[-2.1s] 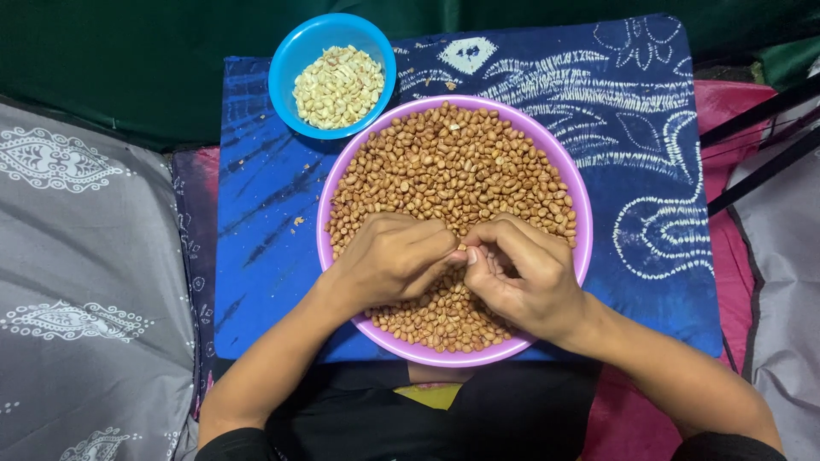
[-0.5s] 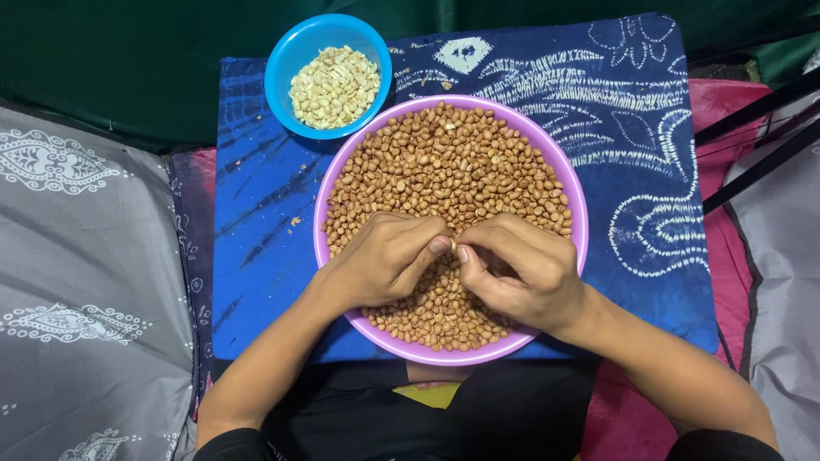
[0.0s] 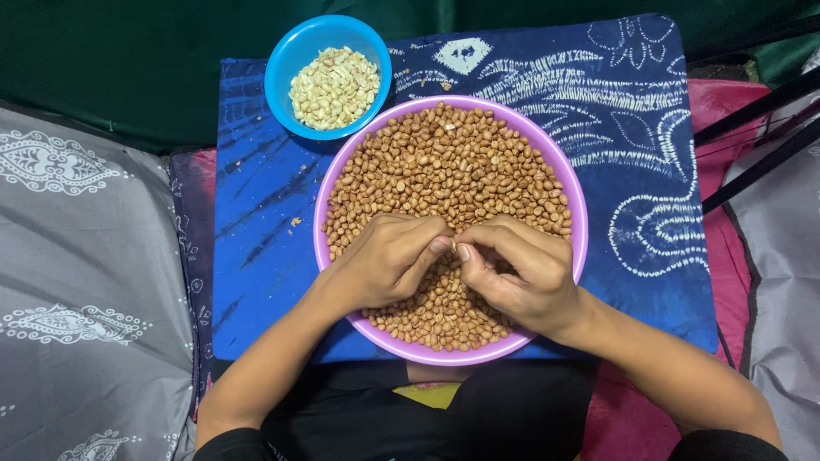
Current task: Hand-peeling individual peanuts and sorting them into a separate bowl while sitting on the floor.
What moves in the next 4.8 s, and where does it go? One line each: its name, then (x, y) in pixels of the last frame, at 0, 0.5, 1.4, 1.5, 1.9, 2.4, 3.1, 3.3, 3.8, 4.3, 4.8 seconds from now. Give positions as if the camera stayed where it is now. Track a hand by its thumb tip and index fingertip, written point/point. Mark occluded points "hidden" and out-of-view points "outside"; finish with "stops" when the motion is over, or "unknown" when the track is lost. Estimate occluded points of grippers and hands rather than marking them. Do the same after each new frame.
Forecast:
peanut being peeled: (454, 243) (460, 244) (461, 248) (462, 251) (453, 245) (443, 225) (448, 232) (455, 241) (444, 230) stops
left hand: (441, 235)/(441, 255) (452, 241)/(453, 254) (450, 245)/(455, 259) (458, 254)/(456, 264) (447, 244)/(460, 243) (433, 224)/(456, 217) (443, 234)/(453, 240) (450, 245)/(450, 255) (435, 223)/(446, 242) (441, 227)/(447, 230) (438, 225)/(432, 245)
right hand: (463, 245)/(460, 243) (466, 239)/(462, 236) (469, 244)/(467, 243) (469, 245)/(469, 244) (490, 256)/(492, 271) (458, 230)/(456, 230) (453, 227)/(450, 229) (458, 238)/(458, 231) (451, 241)/(450, 227) (455, 231)/(446, 231) (461, 230)/(454, 228)

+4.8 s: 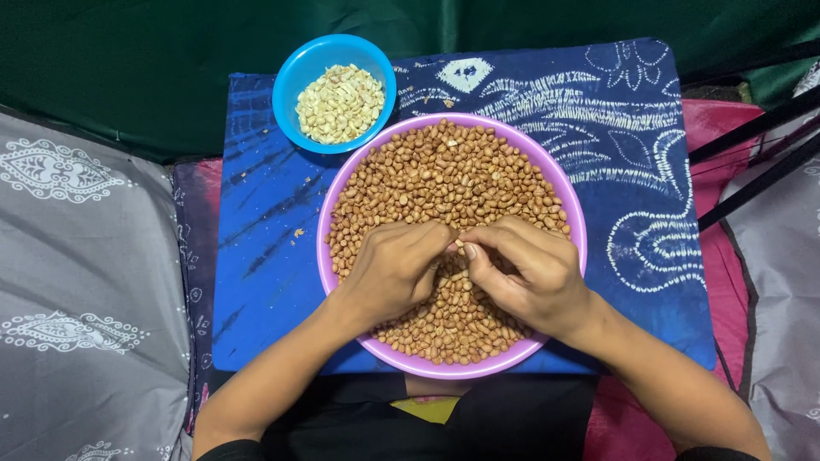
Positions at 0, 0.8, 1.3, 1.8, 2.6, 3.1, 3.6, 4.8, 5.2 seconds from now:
left hand: (448, 238)/(441, 257) (454, 243)/(440, 260) (456, 248)/(453, 262) (446, 242)/(460, 230) (452, 253)/(446, 253) (455, 246)/(454, 250) (457, 255)/(443, 262) (450, 249)/(450, 245) (456, 255)/(451, 251)

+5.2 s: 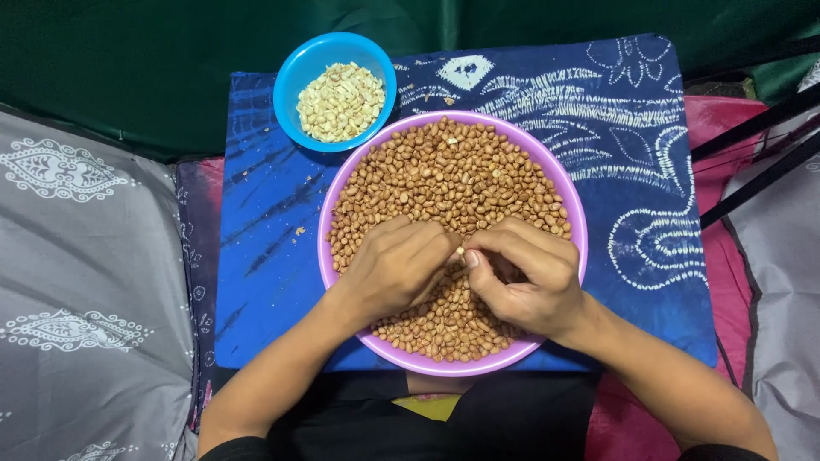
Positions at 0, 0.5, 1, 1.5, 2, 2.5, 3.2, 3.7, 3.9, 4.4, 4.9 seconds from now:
left hand: (457, 253)/(452, 249) (461, 251)/(448, 252) (461, 250)/(452, 255) (467, 262)/(459, 255) (448, 254)/(444, 251) (445, 245)/(448, 242) (454, 247)/(450, 252) (455, 256)/(444, 260) (454, 255)/(445, 258) (451, 247)/(445, 256) (449, 255)/(441, 262)
right hand: (468, 245)/(465, 250) (473, 240)/(465, 248) (473, 245)/(469, 253) (479, 247)/(471, 256) (465, 247)/(464, 243) (473, 242)/(470, 230) (467, 242)/(467, 245) (470, 244)/(467, 249) stops

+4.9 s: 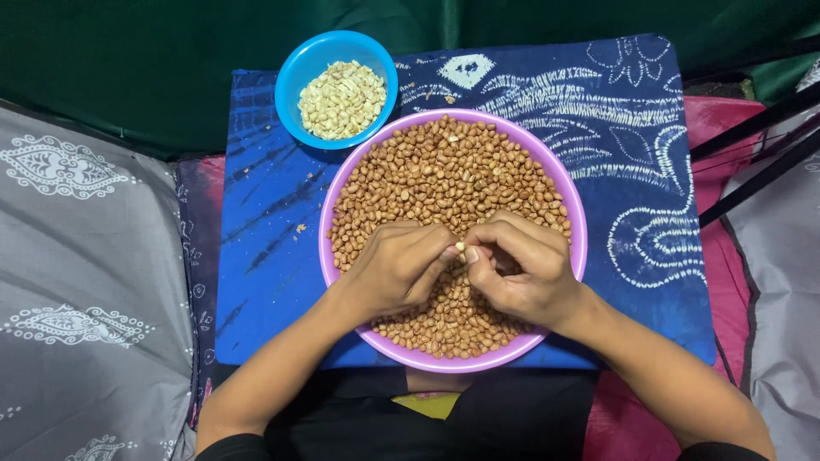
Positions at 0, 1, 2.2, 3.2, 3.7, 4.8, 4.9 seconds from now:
left hand: (452, 253)/(444, 260) (459, 249)/(448, 263) (451, 241)/(447, 241) stops

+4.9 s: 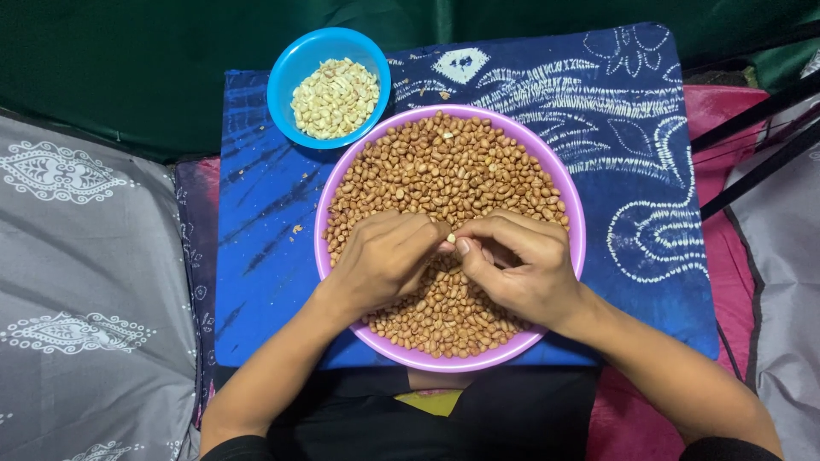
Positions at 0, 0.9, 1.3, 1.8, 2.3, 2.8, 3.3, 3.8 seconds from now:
peanut being peeled: (451, 238) (456, 242) (444, 226) (448, 231) (454, 240) (462, 253) (455, 239) (457, 241)
left hand: (440, 236)/(444, 238) (446, 236)/(452, 248) (439, 235)/(450, 223) (444, 236)/(448, 232) (448, 240)/(448, 246) (456, 256)/(454, 260) (449, 246)/(446, 245) (450, 242)/(441, 244)

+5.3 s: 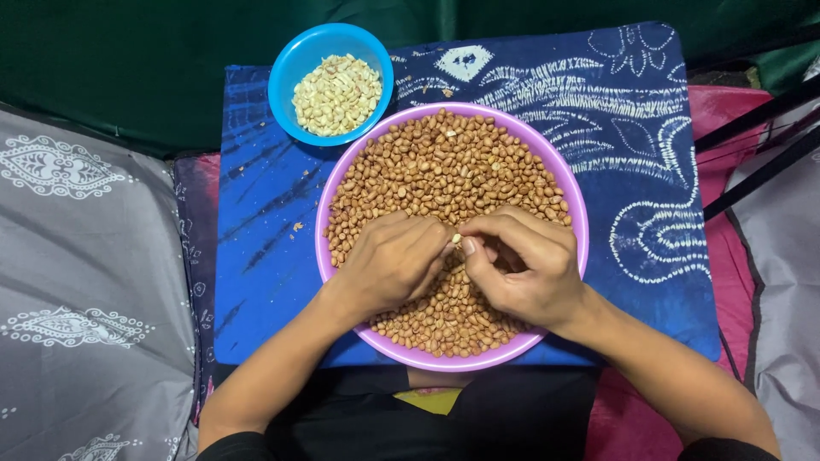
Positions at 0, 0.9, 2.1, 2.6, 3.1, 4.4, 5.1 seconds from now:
peanut being peeled: (456, 238) (464, 241) (449, 232) (447, 237) (446, 233) (443, 228) (454, 239)
left hand: (448, 248)/(443, 246) (456, 243)/(448, 236) (443, 240)/(430, 245) (439, 243)/(434, 250) (436, 235)/(441, 245) (436, 230)/(438, 236) (453, 242)/(444, 246)
right hand: (471, 236)/(464, 238) (470, 232)/(463, 237) (457, 238)/(450, 227) (465, 236)/(451, 234) (484, 230)/(482, 256) (471, 224)/(462, 204) (465, 239)/(464, 241)

